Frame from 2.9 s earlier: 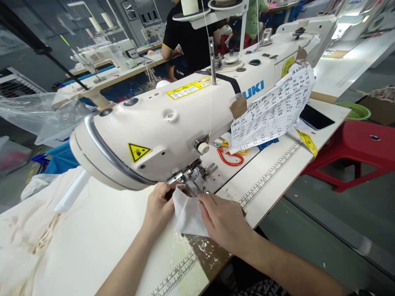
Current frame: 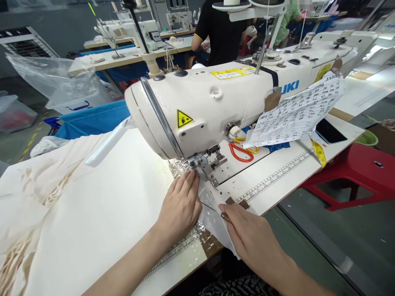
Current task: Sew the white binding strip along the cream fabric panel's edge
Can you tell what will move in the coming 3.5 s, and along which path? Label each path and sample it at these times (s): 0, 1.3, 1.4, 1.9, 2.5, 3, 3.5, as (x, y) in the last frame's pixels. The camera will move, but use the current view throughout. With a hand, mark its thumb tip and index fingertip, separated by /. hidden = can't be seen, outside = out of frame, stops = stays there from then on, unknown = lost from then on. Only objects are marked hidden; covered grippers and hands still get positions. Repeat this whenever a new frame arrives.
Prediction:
sheer white fabric panel: (214, 219) (199, 202) (201, 202) (202, 188) (182, 172) (180, 170) (176, 165)
wooden-handled awl: (222, 215) (210, 200) (211, 200) (226, 206) (234, 200) (230, 195) (207, 200)
left hand: (198, 196)/(201, 175) (187, 185)/(194, 173) (195, 190)/(198, 176) (203, 197)/(202, 181) (202, 200)/(204, 183) (201, 198)/(202, 179) (195, 191)/(197, 174)
right hand: (230, 217)/(217, 208) (216, 206)/(206, 195) (216, 207)/(206, 196) (230, 209)/(218, 200) (234, 203)/(225, 199) (232, 202)/(225, 188) (206, 204)/(198, 198)

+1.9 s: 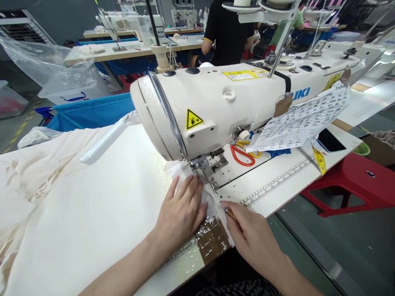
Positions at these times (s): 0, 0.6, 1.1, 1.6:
sheer white fabric panel: (202, 191) (182, 173) (180, 171) (176, 166)
wooden-handled awl: (227, 210) (235, 205) (231, 199) (207, 204)
left hand: (203, 200)/(203, 183) (202, 204)/(204, 185) (201, 201)/(202, 181) (194, 193)/(197, 176)
right hand: (230, 214)/(219, 204) (235, 208)/(226, 203) (233, 207)/(227, 192) (206, 208)/(198, 201)

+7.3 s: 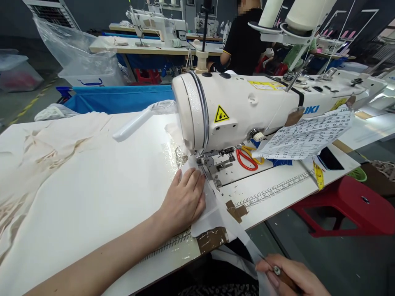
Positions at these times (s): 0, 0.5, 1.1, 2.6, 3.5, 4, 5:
sheer white fabric panel: (216, 214) (225, 212) (225, 218) (212, 213) (211, 200) (201, 201) (203, 187)
wooden-handled awl: hidden (263, 251) (243, 227) (230, 226) (224, 218) (210, 249) (217, 181)
left hand: (203, 192)/(205, 176) (203, 191)/(204, 174) (204, 190)/(205, 174) (200, 187)/(204, 173) (198, 183)/(203, 172) (192, 171)/(199, 170) (197, 171)/(198, 170)

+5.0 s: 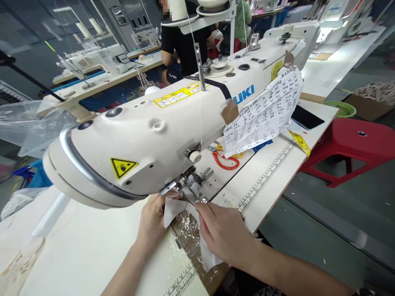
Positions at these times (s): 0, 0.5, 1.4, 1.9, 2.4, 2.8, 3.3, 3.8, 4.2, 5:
sheer white fabric panel: (188, 215) (188, 216) (191, 220) (213, 248) (228, 264) (230, 282) (218, 270) (211, 258) (204, 250) (190, 247)
wooden-handled awl: (201, 201) (201, 200) (221, 244) (239, 284) (239, 267) (240, 254) (230, 236) (214, 227) (204, 218) (192, 231)
left hand: (176, 201)/(178, 197) (177, 200)/(178, 197) (175, 204)/(182, 200) (180, 213)/(189, 197) (177, 217)/(187, 198) (172, 219)/(185, 199) (173, 212)/(185, 200) (173, 214)/(184, 203) (172, 213)/(181, 200) (177, 211)/(182, 196)
right hand: (202, 217)/(195, 210) (201, 216)/(194, 208) (210, 224)/(201, 215) (256, 283)/(229, 282) unknown

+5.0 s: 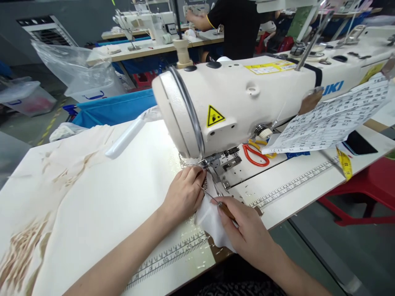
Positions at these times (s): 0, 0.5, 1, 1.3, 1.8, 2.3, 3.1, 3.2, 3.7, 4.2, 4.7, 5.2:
sheer white fabric panel: (211, 217) (203, 214) (213, 217) (209, 201) (206, 198) (206, 197) (206, 197) (206, 196) (206, 196) (207, 198) (225, 232) (225, 229)
wooden-handled awl: (218, 204) (180, 250) (229, 205) (225, 185) (226, 183) (226, 183) (227, 183) (226, 182) (226, 183) (225, 181) (240, 243) (241, 235)
left hand: (201, 184)/(208, 173) (205, 185)/(211, 172) (204, 172)/(203, 175) (202, 171)/(202, 174) (201, 170)/(200, 174) (202, 172)/(201, 173) (200, 172)/(198, 173) (200, 172)/(199, 173) (203, 171)/(202, 172) (203, 173)/(205, 175) (203, 186)/(213, 177) (201, 194)/(215, 178)
right hand: (222, 211)/(212, 204) (191, 256)/(173, 236) (233, 222)/(223, 211) (229, 195)/(222, 188) (226, 194)/(218, 186) (223, 194)/(217, 185) (223, 195)/(217, 187) (222, 194)/(217, 187) (222, 195)/(217, 187) (221, 193)/(217, 182) (256, 254)/(237, 245) (254, 239)/(235, 225)

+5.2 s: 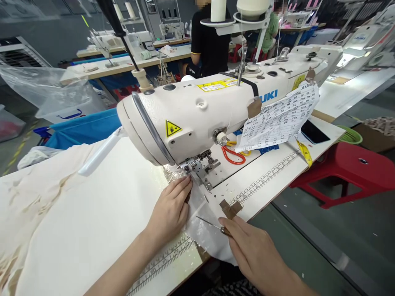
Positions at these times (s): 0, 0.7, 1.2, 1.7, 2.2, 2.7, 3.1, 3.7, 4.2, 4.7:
sheer white fabric panel: (207, 227) (208, 220) (205, 213) (195, 205) (193, 196) (177, 180) (174, 176) (171, 173) (164, 168) (164, 167)
wooden-handled awl: (222, 229) (216, 217) (210, 212) (204, 201) (205, 206) (226, 202) (226, 202) (223, 197) (199, 204) (193, 195)
left hand: (184, 198)/(196, 181) (192, 202)/(195, 181) (195, 204)/(196, 185) (185, 192)/(190, 178) (194, 198)/(195, 182) (194, 201)/(196, 184) (195, 203)/(196, 185) (196, 202)/(196, 183) (189, 194)/(191, 178) (188, 192)/(191, 178)
right hand: (234, 231)/(217, 221) (226, 220)/(213, 213) (220, 215)/(208, 209) (211, 207)/(201, 200) (213, 213)/(202, 205) (228, 207)/(220, 204) (228, 206)/(219, 202) (226, 206)/(220, 193) (198, 206)/(192, 201) (197, 204)/(192, 198)

